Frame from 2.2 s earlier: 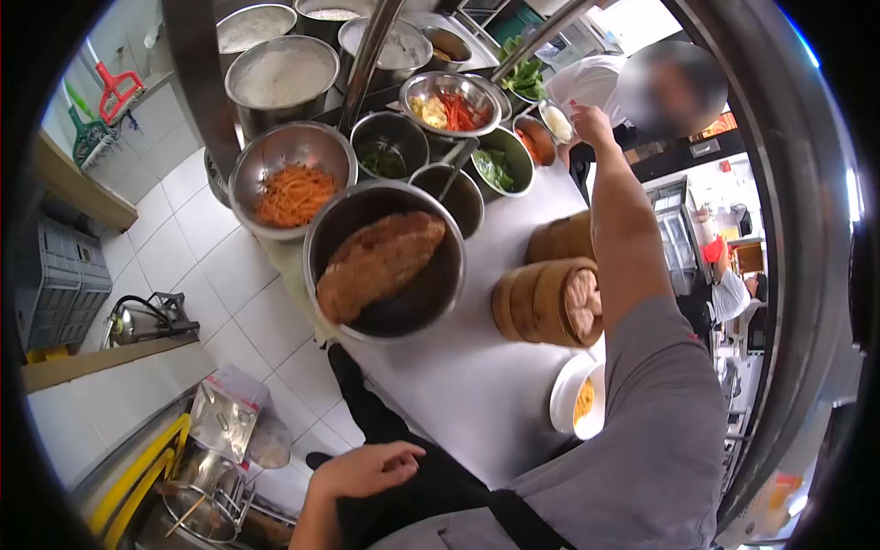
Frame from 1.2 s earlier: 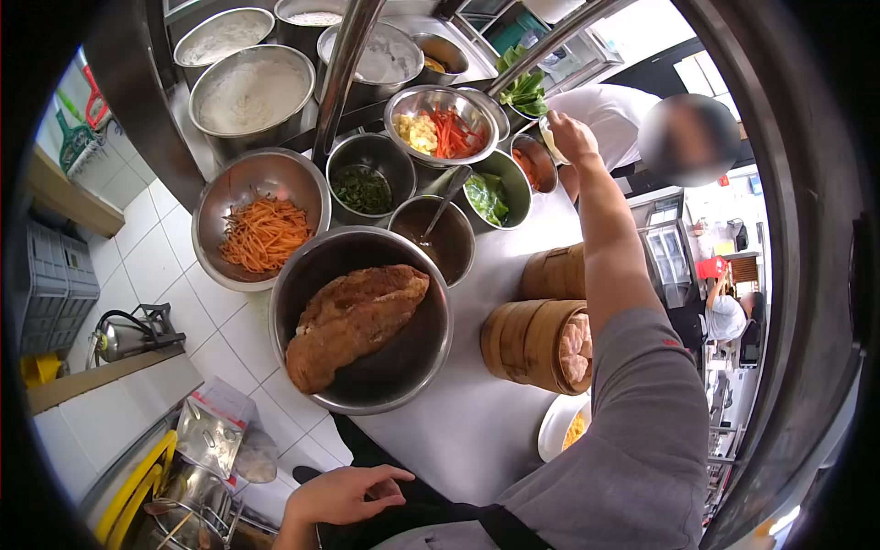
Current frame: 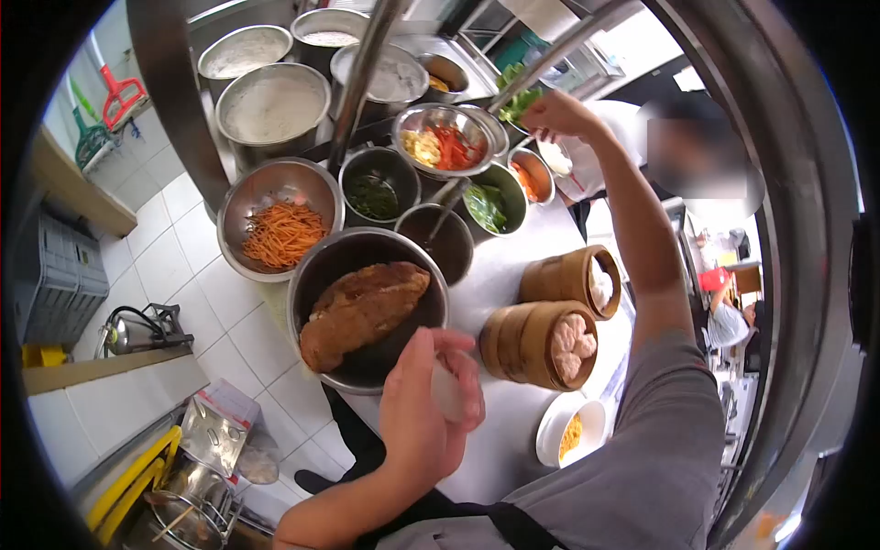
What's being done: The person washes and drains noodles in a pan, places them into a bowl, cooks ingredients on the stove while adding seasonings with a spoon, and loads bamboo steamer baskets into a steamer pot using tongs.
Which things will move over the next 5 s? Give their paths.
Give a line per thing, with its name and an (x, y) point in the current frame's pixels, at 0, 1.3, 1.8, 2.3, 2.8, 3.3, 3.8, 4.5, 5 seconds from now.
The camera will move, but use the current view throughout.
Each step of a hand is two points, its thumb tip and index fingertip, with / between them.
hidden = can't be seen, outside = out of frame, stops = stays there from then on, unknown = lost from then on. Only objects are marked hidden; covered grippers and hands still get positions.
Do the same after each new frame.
bok choy: hidden (556, 98) (538, 103) (444, 131) (211, 384) hidden outside stops
left hand: (413, 334)/(462, 337) (523, 284)/(499, 247) (532, 114)/(527, 128) (444, 148)/(458, 145) (221, 468)/(239, 440) unknown
right hand: (521, 119)/(527, 129) (575, 90)/(565, 88) (571, 84)/(562, 91) (537, 89)/(536, 94) (555, 70)/(547, 66) outside unknown

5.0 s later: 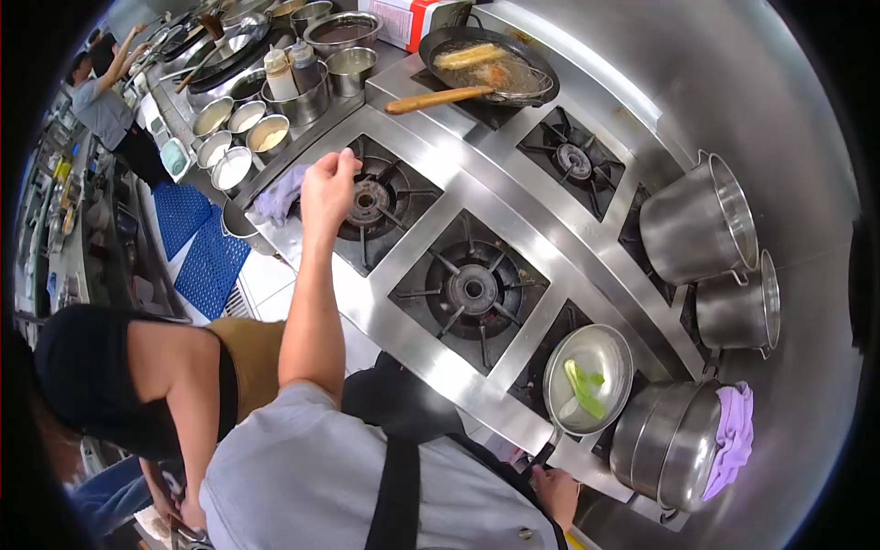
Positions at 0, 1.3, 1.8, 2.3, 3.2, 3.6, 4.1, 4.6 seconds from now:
wire strainer with wooden handle: (478, 91) (455, 79) (468, 89) (483, 92) (494, 93) stops
left hand: (349, 148)/(355, 166) (315, 305)/(318, 304) (350, 299)/(356, 300) (354, 317)/(356, 311) (340, 311)/(340, 306) (239, 279)/(239, 279) (210, 296)/(211, 305) (214, 267)/(217, 270)
right hand: (536, 465)/(545, 473) (427, 85)/(415, 87) (438, 96)/(423, 103) (453, 101)/(438, 111) (269, 185)/(283, 177) (221, 155)/(227, 155) (227, 147)/(230, 153) (243, 147)/(241, 154)

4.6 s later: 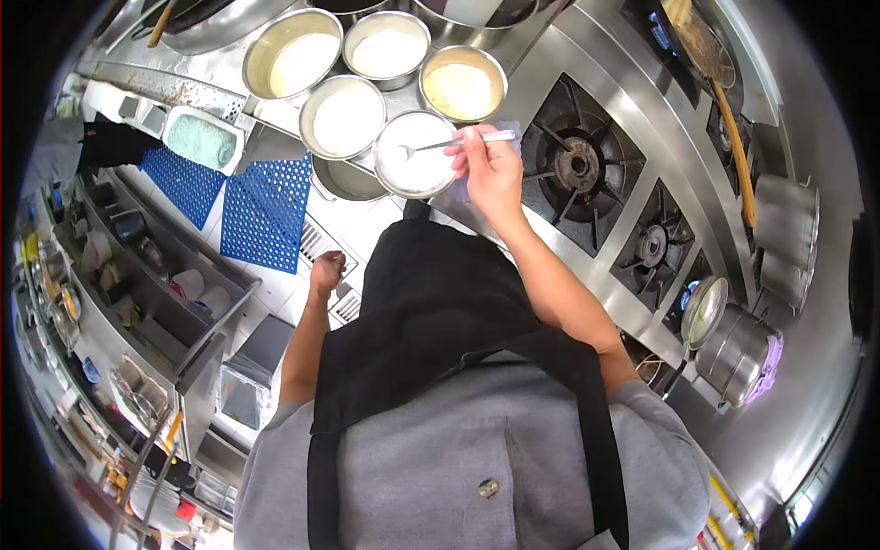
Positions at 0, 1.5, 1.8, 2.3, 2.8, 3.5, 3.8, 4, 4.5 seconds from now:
metal seasoning spoon: (447, 143) (666, 250) (526, 104) (470, 90) (597, 140) (725, 313) (527, 136) (380, 102) (344, 118)
left hand: (342, 256)/(343, 255) (389, 251)/(384, 248) (351, 261)/(352, 261) (339, 266)/(339, 267) (351, 255)/(343, 261) (396, 249)/(390, 250) (372, 257)/(371, 254) (350, 270)/(351, 272) (346, 292)/(343, 286)
right hand: (469, 132)/(455, 139) (681, 262)/(673, 253) (539, 107)/(535, 101) (484, 84)/(480, 89) (628, 145)/(610, 141) (734, 320)/(723, 319) (546, 142)/(538, 134) (387, 98)/(389, 95) (346, 109)/(348, 112)

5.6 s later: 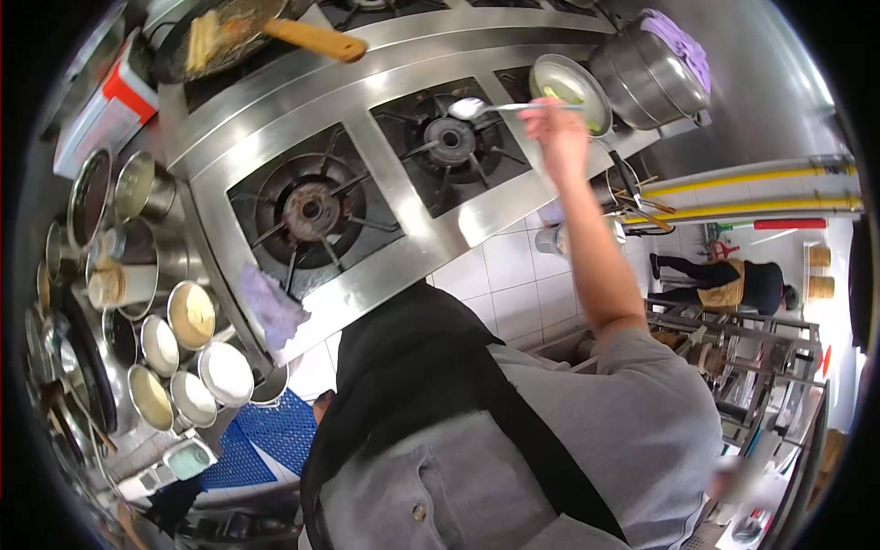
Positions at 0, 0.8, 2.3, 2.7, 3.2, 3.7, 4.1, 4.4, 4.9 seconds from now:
metal seasoning spoon: (512, 107) (212, 377) (297, 298) (216, 363) hidden hidden hidden hidden hidden
squeeze bottle of yellow-brown sauce: (124, 286) (124, 286) (124, 286) (124, 288) hidden (552, 57) (575, 48) (576, 58) (552, 101)
left hand: (336, 395)/(335, 402) (329, 424)/(337, 426) (161, 385)/(155, 375) (139, 279)/(122, 300) unknown
right hand: (552, 99)/(534, 100) (208, 384)/(206, 380) (312, 299)/(309, 301) (217, 379)/(220, 361) (396, 265)/(406, 264) (564, 263)/(563, 268) (607, 259)/(605, 265) (606, 254)/(604, 260) (600, 275)/(599, 283)

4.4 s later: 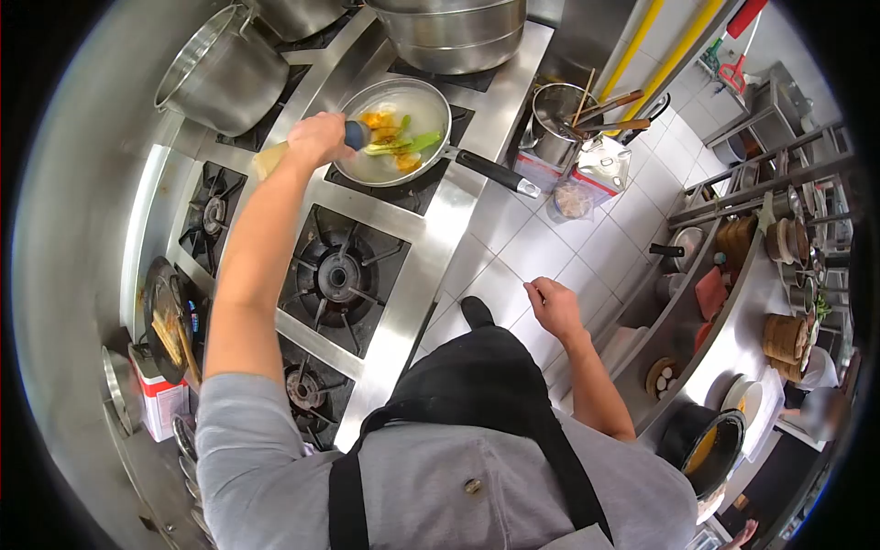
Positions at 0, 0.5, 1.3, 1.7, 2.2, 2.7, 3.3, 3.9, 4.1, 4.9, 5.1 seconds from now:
wire strainer with wooden handle: (183, 337) (183, 337) (183, 337) (180, 333) (162, 329) (146, 319) (131, 327) (110, 341) (134, 309) (125, 316) (88, 332)
squeeze bottle of yellow-brown sauce: (305, 148) (320, 227) (201, 515) (223, 510) (235, 487) stops
browned piece of fried food: hidden hidden hidden (162, 400) (149, 398) (137, 378) (117, 383) (117, 422) (111, 417) (90, 397) (85, 393)
left hand: (348, 155)/(337, 127) (344, 198)/(311, 177) (195, 513)/(188, 517) (220, 510)/(213, 520) (233, 508)/(230, 518) (442, 499)/(440, 496) (451, 515)/(447, 512) (503, 532)/(496, 532) (559, 529)/(556, 522) (607, 548)/(602, 546) outside
right hand: (528, 287)/(535, 292) (520, 332)/(529, 336) (335, 419)/(355, 417) (173, 379)/(186, 363) (167, 377)/(169, 372) (149, 341)/(153, 340) (132, 354)/(135, 353) (114, 407)/(128, 408) (134, 307)/(137, 305) (102, 323)/(111, 323) (93, 351)/(96, 352)

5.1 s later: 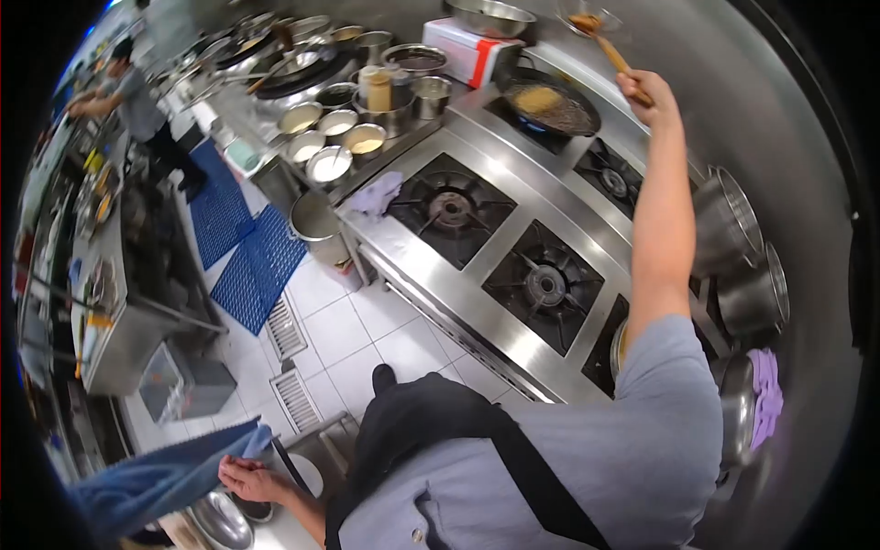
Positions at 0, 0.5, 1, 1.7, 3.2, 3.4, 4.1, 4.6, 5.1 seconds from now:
wire strainer with wooden handle: (605, 44) (557, 101) (229, 114) (69, 255) (196, 114) (323, 32) (499, 61) (512, 56) (511, 40)
browned piece of fried food: (586, 22) (544, 85) (223, 91) (58, 267) hidden hidden hidden hidden hidden
left hand: (220, 466)/(226, 454) (227, 428)/(232, 424) (154, 388)/(160, 385) (137, 396)/(142, 391) (207, 199)/(225, 188) (312, 123)/(334, 132) (365, 184)/(378, 188) (363, 172)/(376, 182) (299, 240)/(304, 249)
right hand: (624, 68)/(624, 72) (573, 114)/(579, 117) (321, 129)/(323, 128) (83, 246)/(84, 247) (195, 195)/(193, 206) (299, 132)/(309, 127) (507, 102)/(507, 103) (507, 126)/(522, 125) (513, 104)/(517, 101)

